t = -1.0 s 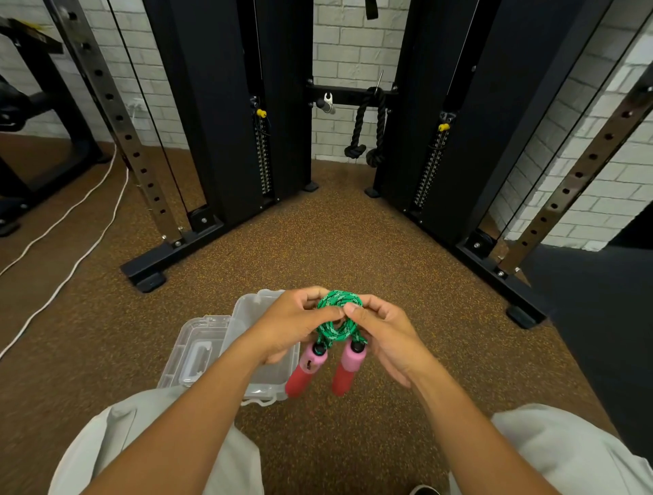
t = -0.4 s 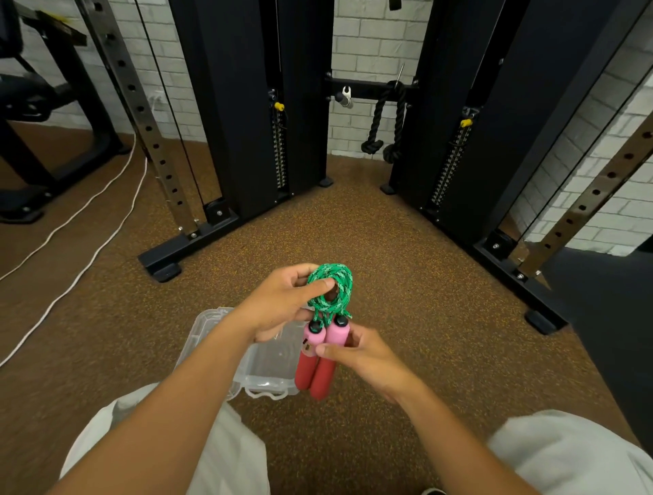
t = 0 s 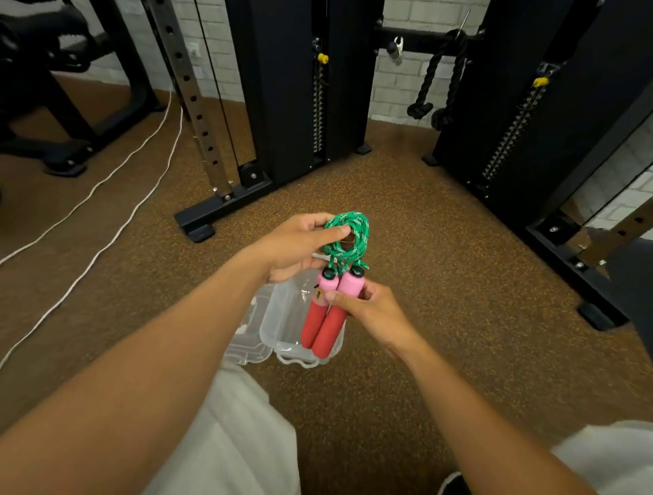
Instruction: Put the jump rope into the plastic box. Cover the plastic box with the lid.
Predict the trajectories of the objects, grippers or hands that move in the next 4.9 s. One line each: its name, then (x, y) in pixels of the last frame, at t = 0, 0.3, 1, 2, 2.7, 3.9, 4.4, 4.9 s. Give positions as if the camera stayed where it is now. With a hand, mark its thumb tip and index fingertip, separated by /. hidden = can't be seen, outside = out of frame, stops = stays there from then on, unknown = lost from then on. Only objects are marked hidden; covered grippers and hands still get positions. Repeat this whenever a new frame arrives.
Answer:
green jump rope with red and pink handles: (340, 280) (322, 281) (308, 302) (303, 314) (299, 304) stops
clear plastic lid with white handle: (250, 325) (250, 325) (250, 325) (250, 325) (250, 325) (261, 291) (278, 294) (309, 306)
left hand: (345, 234)/(351, 231) (325, 242)/(329, 239) (315, 275)/(307, 280) (310, 288)/(301, 288) (263, 301)/(266, 299) (253, 292)/(246, 286) (280, 298)/(280, 287) (271, 299)/(269, 295)
right hand: (325, 297)/(327, 283) (311, 292)/(314, 283) (298, 307)/(301, 307) (301, 330)/(301, 325) (291, 303)/(284, 299) (255, 274)/(267, 273) (298, 281)/(302, 274) (334, 286)/(333, 291)

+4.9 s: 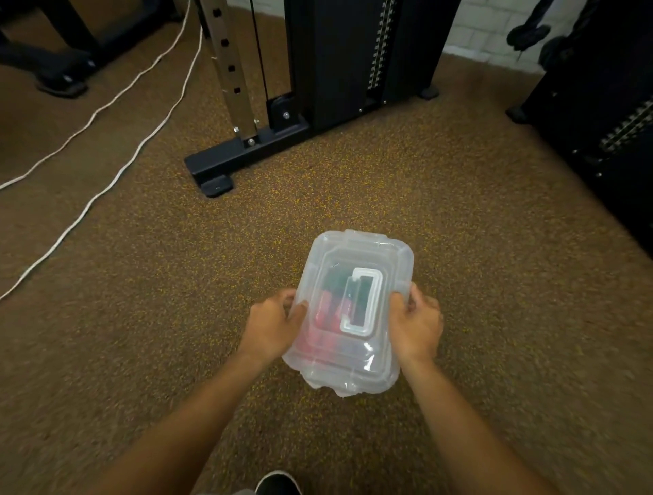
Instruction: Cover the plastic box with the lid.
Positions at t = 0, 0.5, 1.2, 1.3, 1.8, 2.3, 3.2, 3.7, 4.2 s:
left hand: (301, 299)/(299, 289) (307, 300)/(309, 290) (348, 240)/(338, 218) (358, 234)/(353, 211) (362, 241)/(357, 223) (363, 239)/(353, 233) (295, 395)/(309, 334) (292, 388)/(309, 333) (311, 387)/(311, 336)
right hand: (396, 295)/(389, 298) (398, 304)/(410, 288) (379, 251)/(401, 229) (377, 246)/(398, 229) (368, 241)/(386, 237) (373, 252)/(384, 242) (372, 400)/(355, 353) (372, 393)/(353, 350) (346, 403)/(352, 353)

